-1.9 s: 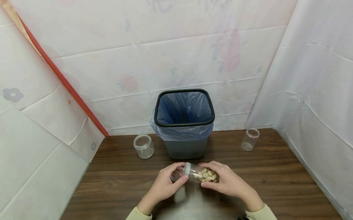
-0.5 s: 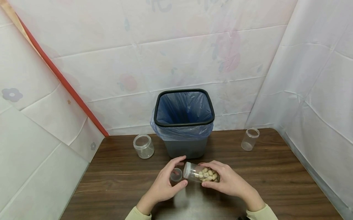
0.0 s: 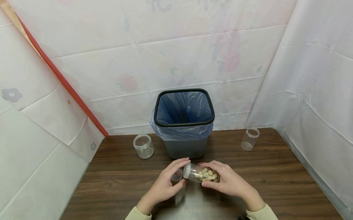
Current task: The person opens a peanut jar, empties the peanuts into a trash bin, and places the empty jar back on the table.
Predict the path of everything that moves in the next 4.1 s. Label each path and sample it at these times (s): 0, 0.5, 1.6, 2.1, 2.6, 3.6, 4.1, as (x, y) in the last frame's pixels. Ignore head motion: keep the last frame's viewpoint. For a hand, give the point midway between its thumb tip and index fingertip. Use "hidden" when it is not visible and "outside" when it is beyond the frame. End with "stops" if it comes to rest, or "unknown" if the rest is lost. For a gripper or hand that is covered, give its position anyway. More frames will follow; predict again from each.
clear plastic peanut jar: (202, 174) (202, 174) (202, 174) (202, 174) (202, 174) (206, 172) (213, 172)
clear plastic screw lid: (187, 170) (187, 171) (186, 171) (184, 170) (183, 169) (177, 164) (167, 165)
bunch of peanuts in shells: (207, 175) (208, 175) (208, 175) (208, 176) (208, 175) (213, 174) (220, 173)
left hand: (182, 172) (183, 172) (182, 172) (181, 172) (179, 171) (173, 166) (164, 167)
right hand: (196, 176) (196, 176) (196, 177) (195, 178) (196, 177) (201, 175) (208, 174)

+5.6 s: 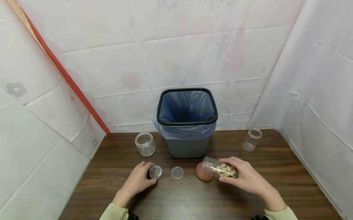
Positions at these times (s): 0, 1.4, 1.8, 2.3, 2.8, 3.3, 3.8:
clear plastic peanut jar: (220, 168) (225, 165) (229, 160) (237, 147) (240, 132) (240, 121) (234, 109)
bunch of peanuts in shells: (226, 170) (231, 168) (233, 162) (241, 151) (243, 135) (243, 124) (238, 112)
left hand: (151, 175) (151, 166) (145, 149) (145, 124) (157, 110) (161, 109) (161, 110)
right hand: (215, 171) (220, 168) (224, 162) (234, 149) (237, 134) (236, 122) (229, 111)

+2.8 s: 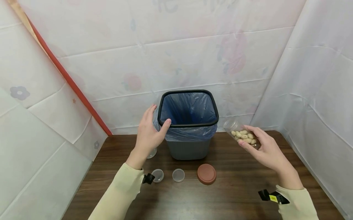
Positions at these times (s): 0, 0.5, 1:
clear plastic peanut jar: (242, 133) (241, 123) (235, 110)
bunch of peanuts in shells: (244, 137) (244, 126) (239, 113)
right hand: (238, 135) (237, 123) (230, 112)

